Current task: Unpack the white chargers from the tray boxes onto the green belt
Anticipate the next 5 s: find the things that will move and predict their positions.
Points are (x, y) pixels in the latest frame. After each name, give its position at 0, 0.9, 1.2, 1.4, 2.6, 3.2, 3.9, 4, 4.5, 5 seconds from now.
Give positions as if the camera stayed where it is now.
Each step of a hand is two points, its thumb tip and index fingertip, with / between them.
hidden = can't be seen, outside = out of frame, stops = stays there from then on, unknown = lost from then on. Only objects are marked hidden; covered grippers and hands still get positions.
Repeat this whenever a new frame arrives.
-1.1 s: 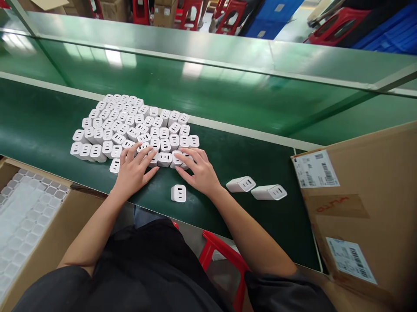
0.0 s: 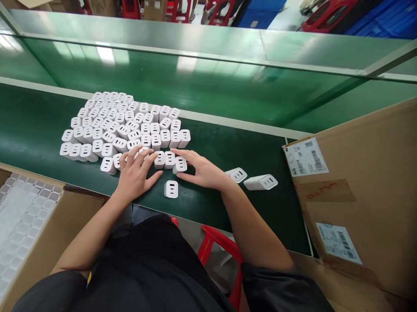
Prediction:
white charger: (171, 189) (171, 189) (171, 189) (171, 189) (186, 177) (183, 181) (138, 205) (126, 214) (83, 253) outside
white charger: (159, 159) (153, 173) (153, 173) (153, 172) (153, 175) (145, 171) (133, 167) (108, 174) (40, 235) outside
white charger: (169, 159) (164, 173) (164, 173) (164, 173) (163, 174) (151, 177) (136, 182) (115, 188) (57, 239) outside
white charger: (180, 164) (175, 171) (174, 170) (174, 170) (176, 174) (173, 181) (136, 195) (120, 203) (69, 248) outside
left hand: (160, 169)/(159, 155) (157, 180)/(157, 161) (159, 183)/(158, 161) (159, 183)/(158, 161) (156, 181)/(159, 164) (183, 194)/(175, 170) (119, 167)/(141, 167) (94, 171)/(124, 177) (43, 234)/(68, 218) outside
right hand: (178, 175)/(170, 150) (174, 181)/(163, 163) (181, 179)/(171, 162) (175, 201)/(174, 182) (179, 183)/(176, 169) (190, 187)/(174, 162) (178, 184)/(171, 159) (163, 198)/(154, 172) (65, 252)/(33, 250) outside

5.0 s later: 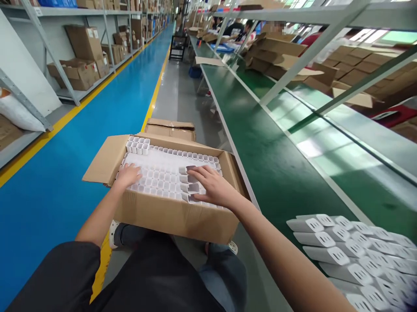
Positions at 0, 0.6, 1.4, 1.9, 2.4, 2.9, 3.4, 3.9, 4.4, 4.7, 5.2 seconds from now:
white charger: (190, 198) (129, 155) (143, 153) hidden hidden hidden hidden hidden hidden hidden hidden
white charger: (188, 171) (154, 159) (126, 150) hidden hidden hidden hidden hidden hidden hidden hidden
white charger: (188, 179) (158, 164) (132, 151) hidden hidden hidden hidden hidden hidden hidden hidden
white charger: (190, 188) (161, 168) (137, 151) hidden hidden hidden hidden hidden hidden hidden hidden
left hand: (142, 174)/(142, 168) (135, 178)/(134, 173) (134, 177)/(134, 173) (133, 174)/(130, 173) (247, 218)/(249, 204) outside outside outside outside outside outside
right hand: (193, 192)/(185, 175) (138, 151)/(129, 152) (136, 162)/(130, 159) (160, 171)/(157, 163) outside outside outside outside outside outside outside

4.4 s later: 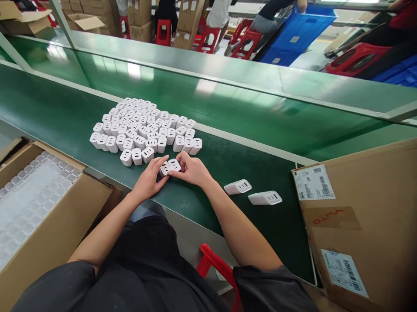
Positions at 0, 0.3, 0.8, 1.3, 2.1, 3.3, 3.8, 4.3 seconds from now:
white charger: (148, 154) (148, 155) (153, 163) (154, 157) (157, 163) (160, 170) stops
white charger: (137, 156) hidden hidden hidden (146, 164) (151, 173) stops
left hand: (167, 176)/(169, 156) (154, 162)/(151, 150) (147, 165)/(157, 163) (148, 165)/(161, 158) (142, 166)/(152, 157) (163, 178)/(163, 164) (164, 178)/(163, 160) (163, 178)/(166, 161)
right hand: (167, 171)/(177, 163) (164, 178)/(162, 156) (166, 172)/(165, 157) (165, 172)/(165, 158) (166, 171)/(164, 157) (169, 177)/(167, 163) (180, 177)/(169, 159) (177, 178)/(168, 162)

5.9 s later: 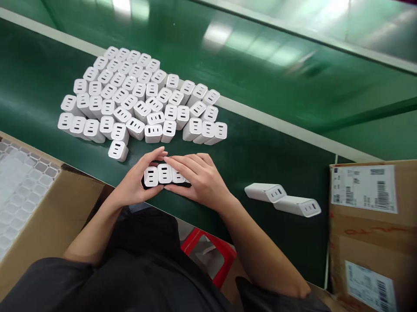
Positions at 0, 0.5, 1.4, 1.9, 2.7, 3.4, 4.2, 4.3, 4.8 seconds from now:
white charger: (191, 174) (189, 175) (159, 155) stops
white charger: (178, 174) (247, 152) (258, 170) stops
white charger: (165, 173) (229, 146) (244, 161) stops
white charger: (151, 177) (150, 177) (147, 159) stops
row of three white chargers: (205, 132) (205, 132) (203, 134) (199, 169) (191, 185) (187, 191) (182, 190) (179, 188) (171, 188)
left hand: (165, 187)/(165, 148) (165, 185)/(163, 147) (166, 165)/(167, 147) (181, 199)/(183, 180) (174, 198)/(184, 170) (182, 203)/(188, 172) (177, 198)/(177, 179) (174, 195)/(171, 176) (155, 196)/(144, 174)
right hand: (166, 183)/(164, 160) (228, 162)/(237, 136) (196, 147)/(190, 128) (204, 186)/(195, 154) (193, 197)/(187, 174) (193, 206)/(186, 180) (189, 198)/(182, 181) (185, 196)/(178, 178) (178, 204)/(171, 172)

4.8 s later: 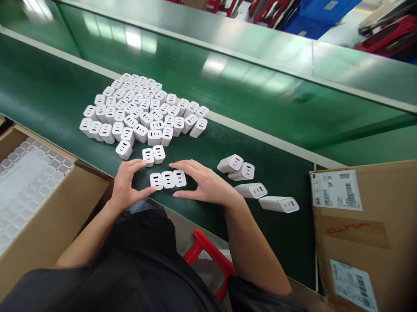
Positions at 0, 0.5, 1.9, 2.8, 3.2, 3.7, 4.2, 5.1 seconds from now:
white charger: (158, 154) (158, 154) (158, 154) (161, 152) (162, 152) (128, 169) (80, 219) outside
white charger: (148, 157) (148, 157) (148, 157) (151, 155) (154, 156) (130, 158) (72, 207) outside
white charger: (124, 150) (122, 150) (141, 166) (141, 159) (137, 153) (132, 145) (62, 195) outside
left hand: (155, 185)/(147, 164) (131, 158)/(116, 144) (141, 174)/(134, 169) (151, 170)/(141, 151) (165, 163)/(163, 141) (126, 142)/(136, 137) (61, 185)/(84, 177) outside
right hand: (174, 192)/(169, 167) (173, 186)/(169, 166) (175, 186)/(171, 168) (168, 188)/(168, 150) (167, 189)/(170, 147) (173, 181)/(175, 146) (79, 212)/(67, 199) outside

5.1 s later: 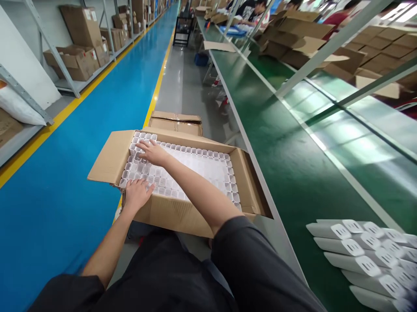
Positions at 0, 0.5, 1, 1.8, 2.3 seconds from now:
row of three white chargers: hidden hidden outside outside (304, 298)
right hand: (147, 157)/(142, 158) (169, 158)/(156, 153) outside outside outside

